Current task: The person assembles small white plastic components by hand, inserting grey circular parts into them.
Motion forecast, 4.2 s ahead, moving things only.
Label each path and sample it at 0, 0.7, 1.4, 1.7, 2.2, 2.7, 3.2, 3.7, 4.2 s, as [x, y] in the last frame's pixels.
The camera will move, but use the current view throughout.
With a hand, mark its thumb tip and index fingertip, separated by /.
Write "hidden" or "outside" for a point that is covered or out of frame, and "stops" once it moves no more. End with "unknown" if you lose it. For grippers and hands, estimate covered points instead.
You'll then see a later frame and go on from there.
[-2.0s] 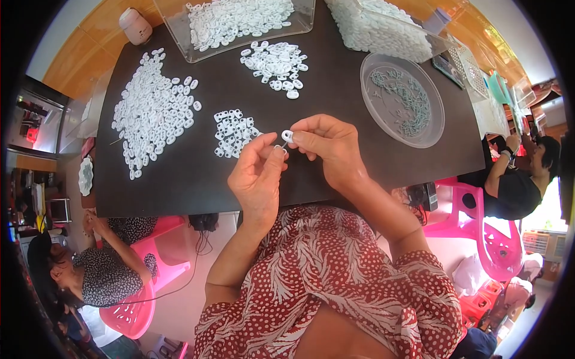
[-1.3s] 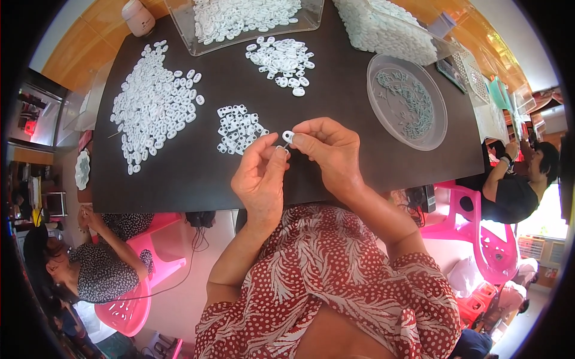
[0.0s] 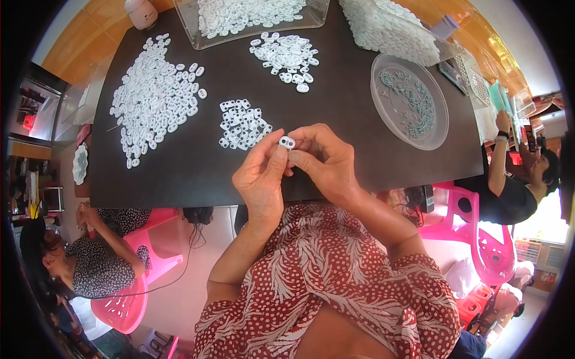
white oval plastic shell: [287, 143] [291, 145] [287, 151] [284, 151] [285, 152] [284, 151] [288, 157] [286, 154] [284, 153]
white two-hole plastic insert: [285, 149] [290, 154] [287, 158] [285, 159] [285, 159] [285, 158] [288, 164] [286, 161] [284, 162]
left hand: [283, 149]/[282, 133] [282, 153]/[283, 136] [278, 162]/[276, 146] [277, 163]/[273, 146] [277, 162]/[276, 150] [279, 159]/[274, 140] [284, 165]/[283, 146] [280, 163]/[278, 144] [277, 162]/[274, 143]
right hand: [293, 153]/[293, 140] [295, 161]/[297, 142] [291, 160]/[296, 142] [292, 160]/[295, 144] [292, 158]/[294, 145] [293, 162]/[293, 145] [299, 161]/[297, 150] [294, 163]/[292, 148] [289, 169]/[290, 147]

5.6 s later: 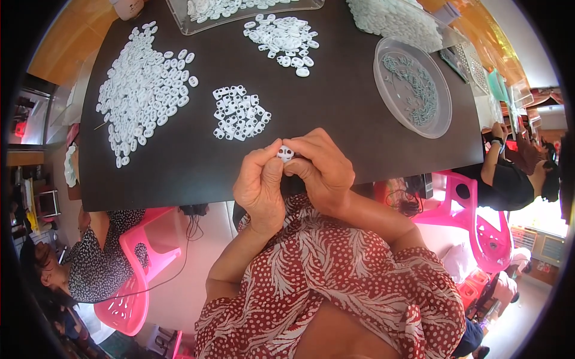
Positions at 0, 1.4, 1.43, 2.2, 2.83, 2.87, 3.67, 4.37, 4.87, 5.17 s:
white oval plastic shell: [285, 152] [285, 151] [285, 151] [281, 148] [289, 130] [289, 130] [283, 137] stops
left hand: [278, 161]/[276, 145] [280, 159]/[278, 138] [281, 159]/[278, 138] [275, 154]/[273, 137] [277, 154]/[274, 139] [277, 154]/[274, 140] [279, 152]/[270, 132] [286, 155]/[273, 128] stops
right hand: [289, 161]/[290, 143] [294, 155]/[288, 139] [294, 154]/[288, 139] [292, 149]/[289, 140] [301, 131]/[298, 123] [301, 130]/[299, 122] [298, 132]/[293, 125] [293, 151]/[297, 153] [297, 141]/[295, 138] [293, 148]/[294, 145]

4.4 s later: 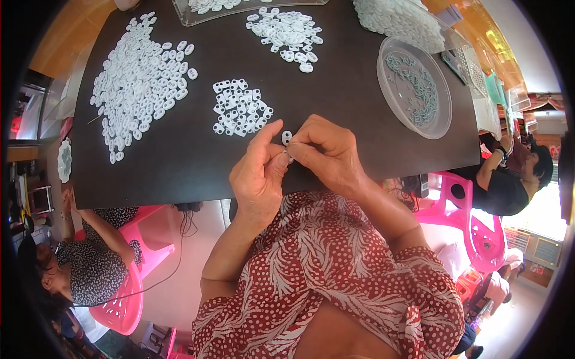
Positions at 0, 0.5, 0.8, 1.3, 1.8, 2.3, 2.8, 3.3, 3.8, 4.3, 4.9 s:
white oval plastic shell: [287, 137] [287, 137] [287, 137] [287, 137] [287, 137] [285, 141] [291, 141] [308, 131] [310, 139] [303, 142] [299, 144]
white two-hole plastic insert: [287, 155] [285, 150] [286, 153] [287, 156] [286, 156] [269, 148] [272, 141] [299, 152] [307, 156] [303, 155] [300, 153]
small grey metal spring: [285, 144] [286, 145] hidden hidden hidden [269, 140] [271, 134] [299, 143] [306, 148] [302, 149] hidden
left hand: [288, 152]/[276, 124] [284, 148]/[272, 122] [287, 149]/[276, 124] [290, 152]/[277, 126] [288, 153]/[273, 126] [265, 146]/[252, 123] [267, 140]/[256, 119] [293, 150]/[281, 126] [301, 155]/[290, 129] [298, 154]/[286, 130] [296, 152]/[289, 131]
right hand: [296, 148]/[300, 150] [300, 138]/[299, 135] [296, 145]/[297, 142] [295, 149]/[298, 149] [295, 150]/[296, 151] [297, 141]/[287, 133] [297, 145]/[293, 133] [315, 131]/[312, 124] [319, 137]/[314, 134] [312, 142]/[309, 135] [309, 147]/[305, 137]

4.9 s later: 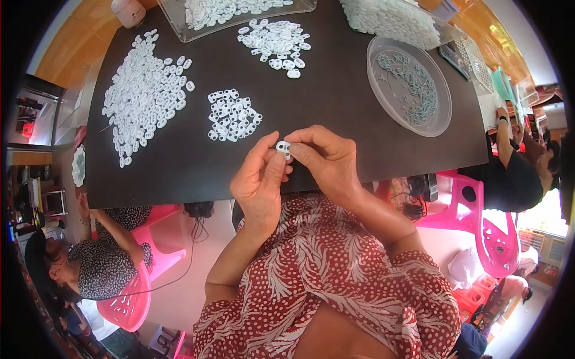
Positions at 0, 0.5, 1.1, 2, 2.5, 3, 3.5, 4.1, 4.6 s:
white oval plastic shell: [284, 146] [282, 146] [280, 150] [280, 157] [278, 162] [321, 116] hidden hidden hidden
white two-hole plastic insert: [286, 155] [283, 155] [281, 157] [280, 164] [278, 167] hidden hidden hidden hidden
left hand: [281, 154]/[276, 134] [279, 156]/[275, 136] [274, 159]/[270, 140] [271, 166]/[271, 150] [268, 166]/[268, 153] [277, 155]/[275, 135] [259, 126]/[258, 115] [233, 43]/[240, 29] [253, 39]/[265, 29]
right hand: [295, 149]/[291, 139] [290, 160]/[288, 138] [288, 161]/[288, 142] [282, 166]/[289, 148] [280, 169]/[285, 153] [329, 120]/[333, 107] [377, 5]/outside [308, 44]/[303, 37] [299, 42]/[283, 32]

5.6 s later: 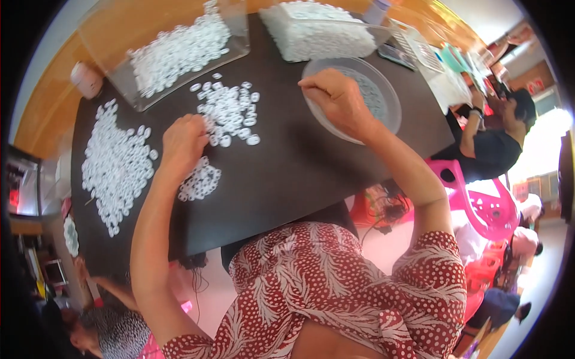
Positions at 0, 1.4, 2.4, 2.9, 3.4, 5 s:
white two-hole plastic insert: hidden [243, 177] [236, 185] [236, 187] [232, 188] hidden
left hand: [202, 139]/[198, 133] [242, 177]/[243, 175] [237, 186]/[237, 182] [236, 190]/[232, 186] [232, 190]/[229, 181] unknown
right hand: [309, 92]/[306, 87] [300, 133]/[297, 127] [245, 184]/[242, 178] [245, 185]/[247, 182] [245, 184]/[244, 182] [228, 139]/[222, 139]

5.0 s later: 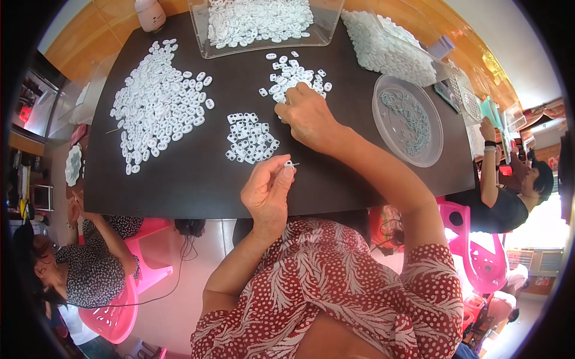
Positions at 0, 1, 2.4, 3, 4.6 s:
white two-hole plastic insert: hidden [285, 160] [289, 168] [288, 170] [293, 171]
white oval plastic shell: hidden [303, 148] [296, 157] [293, 160] [294, 164]
right hand: [291, 115]/[285, 113] [311, 148]/[298, 142] [303, 156]/[297, 152] [303, 160]/[297, 158] [299, 175]/[299, 155]

